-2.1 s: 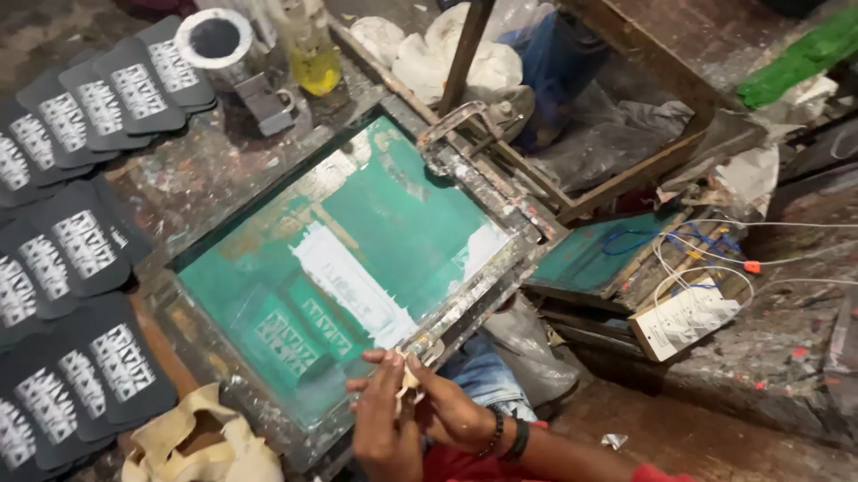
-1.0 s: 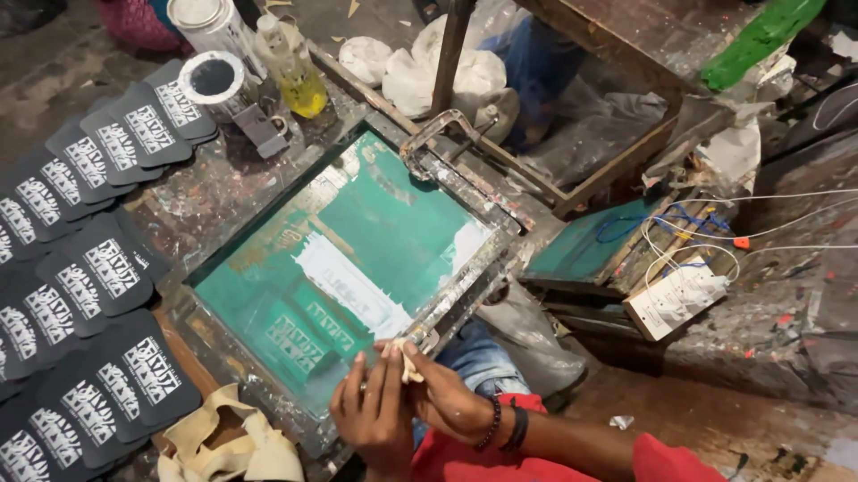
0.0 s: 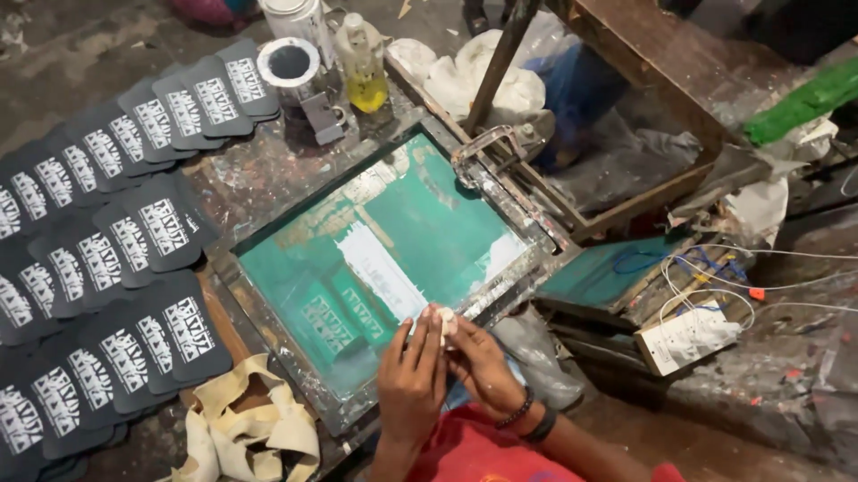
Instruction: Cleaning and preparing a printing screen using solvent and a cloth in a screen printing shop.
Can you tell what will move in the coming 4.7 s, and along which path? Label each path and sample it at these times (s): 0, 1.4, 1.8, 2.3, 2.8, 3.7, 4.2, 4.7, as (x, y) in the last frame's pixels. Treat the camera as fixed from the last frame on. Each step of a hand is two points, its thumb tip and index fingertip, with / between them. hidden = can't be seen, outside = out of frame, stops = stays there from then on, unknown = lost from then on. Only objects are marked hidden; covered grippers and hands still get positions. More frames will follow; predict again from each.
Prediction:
small crumpled cream rag: (445, 323) (509, 314) (511, 318) (520, 307) (523, 292) (492, 307) (469, 300) (466, 299)
clear plastic bottle of yellow solvent: (362, 64) (362, 64) (414, 84) (396, 89) (363, 328) (372, 454) (412, 424) (402, 419)
left hand: (441, 352)/(435, 317) (416, 213)/(399, 181) (436, 129)/(376, 96) (410, 122)/(354, 88) (400, 269)/(349, 199) (402, 316)/(408, 271) (389, 303)/(415, 274) (387, 300)/(422, 275)
right hand: (454, 329)/(436, 313) (519, 316)/(515, 290) (521, 320)/(514, 301) (527, 308)/(523, 297) (534, 296)/(533, 281) (493, 319)/(493, 287) (474, 312)/(472, 282) (466, 312)/(464, 283)

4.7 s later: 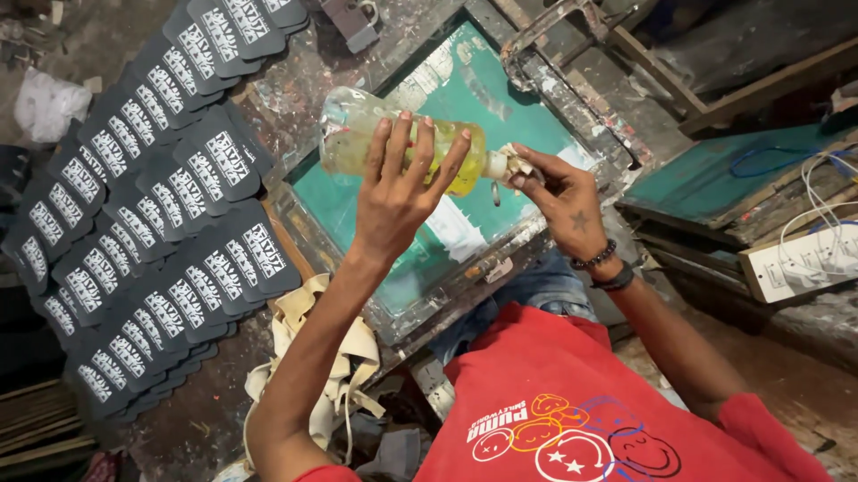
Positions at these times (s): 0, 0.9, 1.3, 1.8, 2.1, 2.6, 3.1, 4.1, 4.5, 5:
small crumpled cream rag: (519, 166) (512, 165) (512, 167) (520, 170) (521, 180) (512, 180) (516, 183) (521, 184) stops
clear plastic bottle of yellow solvent: (409, 143) (414, 137) (413, 135) (416, 142) (423, 150) (440, 159) outside outside stops
left hand: (432, 164)/(466, 129) (437, 159)/(470, 128) (443, 160)/(474, 127) (438, 162)/(472, 124) (440, 169)/(476, 133) (433, 196)/(447, 134) (407, 20)/outside (327, 39)/(313, 2) (325, 38)/(323, 4) (336, 41)/(335, 23)
right hand: (518, 180)/(516, 149) (517, 180)/(514, 149) (515, 181)/(511, 151) (522, 181)/(520, 153) (524, 192)/(517, 167) (518, 190)/(511, 165) (525, 191)/(517, 169) (530, 188)/(521, 169) (533, 188)/(523, 169) (531, 195)/(523, 176)

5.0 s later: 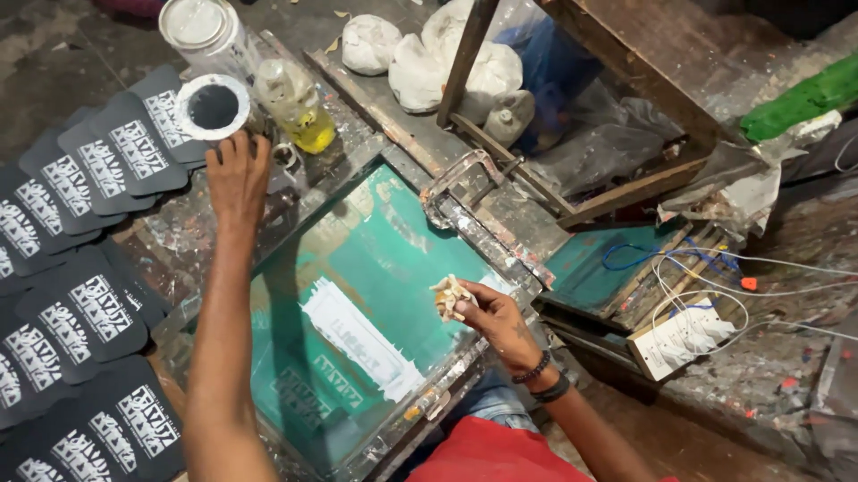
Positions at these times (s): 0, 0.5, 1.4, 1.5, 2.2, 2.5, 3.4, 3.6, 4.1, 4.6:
small crumpled cream rag: (452, 297) (453, 287) outside outside outside outside outside outside outside outside
small metal squeegee: (272, 183) (262, 190) outside outside outside outside outside outside outside outside
left hand: (255, 156)/(254, 140) (256, 176)/(257, 165) outside outside outside outside outside outside outside outside
right hand: (461, 304)/(451, 283) (463, 295)/(452, 273) outside outside outside outside outside outside outside outside

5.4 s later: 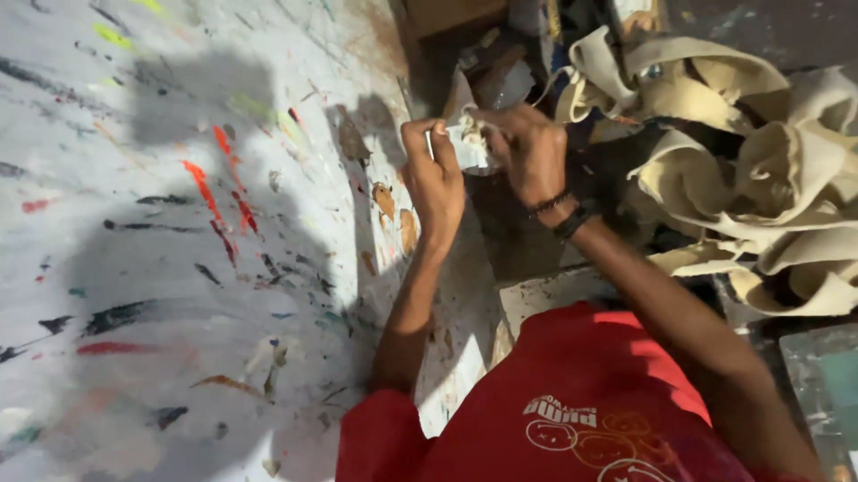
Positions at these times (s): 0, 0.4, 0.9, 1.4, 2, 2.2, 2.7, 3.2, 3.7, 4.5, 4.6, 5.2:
small crumpled cream rag: (472, 129) (481, 130) (507, 126) (504, 114) (505, 112) (506, 121) (501, 91) (518, 99) (525, 93) outside outside outside
small metal squeegee: (463, 146) (462, 122) (465, 117) (479, 133) (489, 120) (490, 111) (485, 111) (487, 114) (506, 112) (819, 294) (838, 387) (622, 480)
left hand: (443, 125)/(437, 121) (437, 106)/(433, 102) (436, 102)/(431, 97) (458, 104)/(455, 104) (484, 104)/(480, 96) (471, 95)/(467, 90) (468, 96)/(465, 93) (456, 90)/(457, 86) (492, 84)/(485, 81) outside/(826, 250) outside (646, 475)/(628, 462)
right hand: (492, 130)/(478, 106) (501, 145)/(489, 123) (519, 136)/(509, 114) (531, 114)/(507, 99) (510, 117)/(511, 94) (511, 143)/(503, 122) (503, 102)/(499, 83) (533, 91)/(527, 76) (528, 111)/(539, 84) (849, 380)/outside (850, 455)/outside outside

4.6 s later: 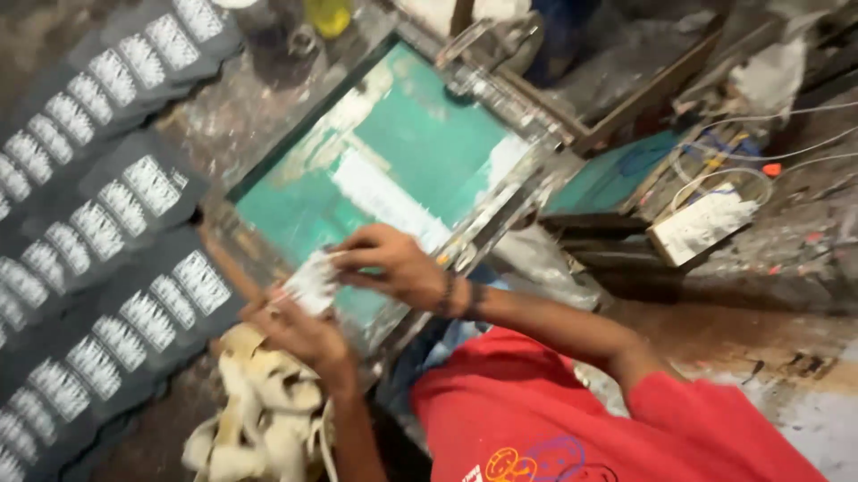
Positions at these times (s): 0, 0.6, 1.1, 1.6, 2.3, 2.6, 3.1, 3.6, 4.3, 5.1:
small crumpled cream rag: (331, 265) (587, 224) (582, 237) (598, 196) (433, 169) (319, 257) (289, 459) outside outside outside
small metal squeegee: (310, 285) (563, 235) (561, 240) (583, 200) (415, 194) (312, 297) (312, 447) outside outside outside
left hand: (276, 294)/(272, 290) (544, 221)/(545, 230) (552, 226)/(552, 237) (575, 184)/(573, 195) (395, 192)/(404, 185) (288, 327)/(299, 309) (331, 467)/(329, 452) outside outside outside
right hand: (343, 281)/(333, 264) (597, 229)/(600, 219) (591, 243)/(594, 237) (609, 204)/(611, 194) (464, 169)/(458, 149) (338, 253)/(321, 244) (303, 443)/(287, 454) outside outside outside

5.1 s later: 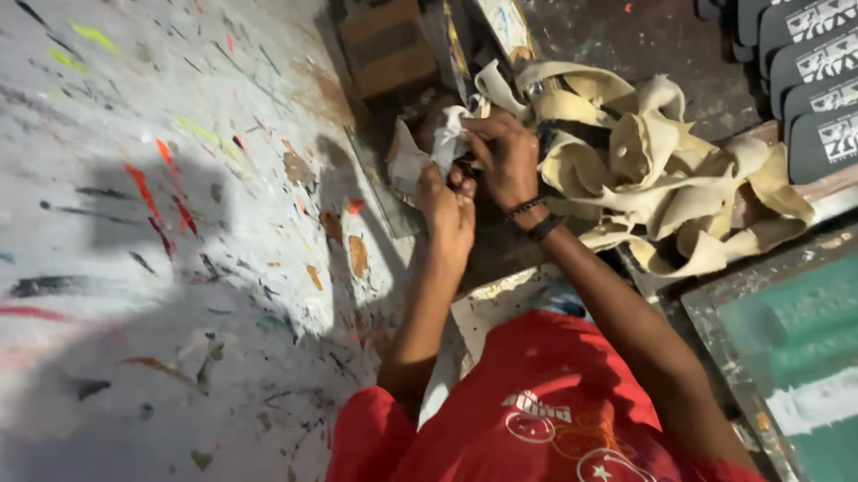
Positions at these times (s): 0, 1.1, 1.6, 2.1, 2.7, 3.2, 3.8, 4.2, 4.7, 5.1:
small crumpled cream rag: (457, 120) (545, 98) (526, 126) (537, 117) (558, 118) (561, 143) (547, 129) (535, 150) (528, 143) (531, 143)
small metal squeegee: (446, 147) (475, 136) (491, 151) (504, 152) (514, 151) (523, 155) (503, 146) (505, 163) stops
left hand: (435, 162)/(442, 163) (437, 136)/(450, 141) (463, 136)/(470, 137) (475, 136)/(482, 135) (483, 136)/(491, 138) (491, 129)/(501, 140) (484, 184)/(485, 168) (496, 190)/(508, 179) stops
right hand: (467, 135)/(465, 125) (560, 97)/(562, 82) (533, 142)/(531, 130) (549, 130)/(548, 118) (557, 143)/(560, 129) (570, 153)/(568, 139) (568, 148)/(564, 130) (535, 149)/(538, 135) stops

